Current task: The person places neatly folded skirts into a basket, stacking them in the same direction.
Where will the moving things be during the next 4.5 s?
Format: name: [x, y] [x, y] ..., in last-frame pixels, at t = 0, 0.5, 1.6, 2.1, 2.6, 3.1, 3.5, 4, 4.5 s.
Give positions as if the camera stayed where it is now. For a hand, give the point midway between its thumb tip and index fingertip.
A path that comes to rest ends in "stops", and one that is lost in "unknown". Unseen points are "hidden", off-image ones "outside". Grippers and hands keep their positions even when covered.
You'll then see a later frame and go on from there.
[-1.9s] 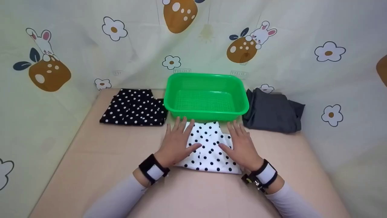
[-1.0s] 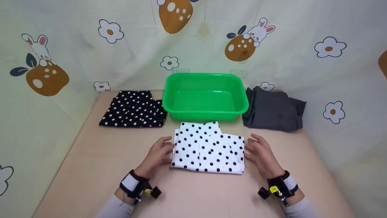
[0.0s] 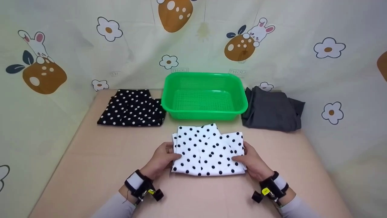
white skirt with black polka dots: [208, 152] [206, 153] [211, 113] [207, 94] [207, 93] [206, 91] [205, 90] [205, 100] [205, 100]
left hand: [176, 152] [177, 154] [176, 115] [177, 94] [179, 94] [180, 94] [179, 93] [178, 90] [182, 92]
right hand: [231, 151] [230, 152] [238, 118] [232, 100] [231, 98] [229, 99] [229, 97] [234, 94] [239, 94]

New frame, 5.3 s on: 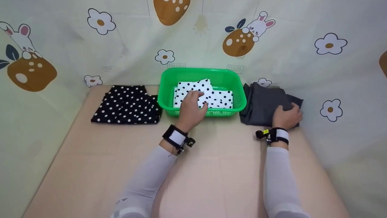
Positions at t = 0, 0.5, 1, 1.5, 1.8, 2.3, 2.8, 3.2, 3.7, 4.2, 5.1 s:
dark gray pleated skirt: [269, 105] [269, 105] [270, 107] [270, 107] [270, 108] [269, 113] [266, 122] [269, 137] [242, 150] [207, 149] [200, 150]
left hand: [204, 101] [242, 135] [246, 128] [247, 125] [249, 127] [244, 126] [243, 131] [240, 147] [215, 162] [184, 165] [170, 139]
right hand: [285, 107] [286, 112] [289, 117] [289, 118] [289, 119] [286, 124] [286, 132] [282, 153] [254, 166] [222, 161] [237, 137]

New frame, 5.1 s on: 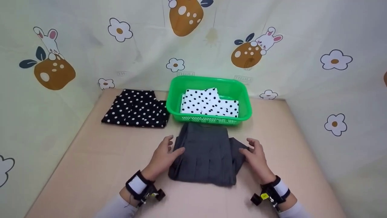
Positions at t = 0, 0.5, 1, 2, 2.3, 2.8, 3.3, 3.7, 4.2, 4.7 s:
dark gray pleated skirt: [206, 155] [205, 155] [206, 155] [206, 157] [206, 156] [208, 155] [209, 149] [211, 141] [211, 119] [211, 105]
left hand: [176, 143] [176, 148] [178, 149] [188, 157] [188, 154] [189, 154] [188, 148] [190, 140] [189, 120] [190, 104]
right hand: [241, 145] [241, 147] [235, 152] [217, 159] [219, 158] [221, 157] [225, 152] [229, 142] [230, 122] [231, 106]

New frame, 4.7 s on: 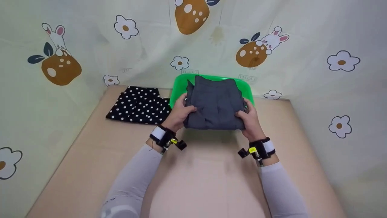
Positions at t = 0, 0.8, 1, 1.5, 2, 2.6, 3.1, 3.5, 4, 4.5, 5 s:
dark gray pleated skirt: [215, 104] [213, 91] [213, 91] [213, 89] [210, 98] stops
black skirt with white polka dots: [141, 107] [141, 107] [141, 107] [141, 107] [141, 107] [141, 107] [141, 107] [141, 107] [141, 107] [141, 111] [142, 125]
left hand: [193, 102] [190, 89] [190, 89] [190, 89] [184, 87] [184, 87] [176, 86] [146, 91] [141, 113] [141, 123] [146, 136]
right hand: [235, 106] [234, 97] [233, 96] [234, 94] [243, 92] [239, 93] [224, 95] [206, 99] [176, 122] [175, 129] [170, 132]

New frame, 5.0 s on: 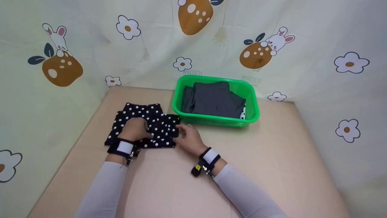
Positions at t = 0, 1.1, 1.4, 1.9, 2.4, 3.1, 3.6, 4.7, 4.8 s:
black skirt with white polka dots: [144, 127] [173, 147] [191, 152] [215, 155] stops
left hand: [147, 138] [176, 159] [194, 164] [219, 167] [209, 155] [176, 148] [176, 150] [191, 162] [191, 162]
right hand: [172, 134] [196, 160] [215, 166] [240, 171] [244, 165] [253, 160] [253, 160] [237, 166] [237, 166]

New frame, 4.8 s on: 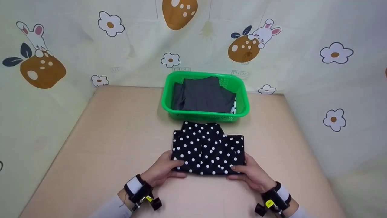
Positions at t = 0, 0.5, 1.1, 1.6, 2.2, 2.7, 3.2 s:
black skirt with white polka dots: [208, 150] [209, 150] [213, 136] [211, 105] [208, 86] [207, 90] [204, 96]
left hand: [182, 159] [182, 159] [179, 148] [180, 115] [179, 89] [181, 93] [175, 87]
right hand: [229, 160] [231, 160] [241, 150] [239, 117] [232, 98] [231, 99] [240, 95]

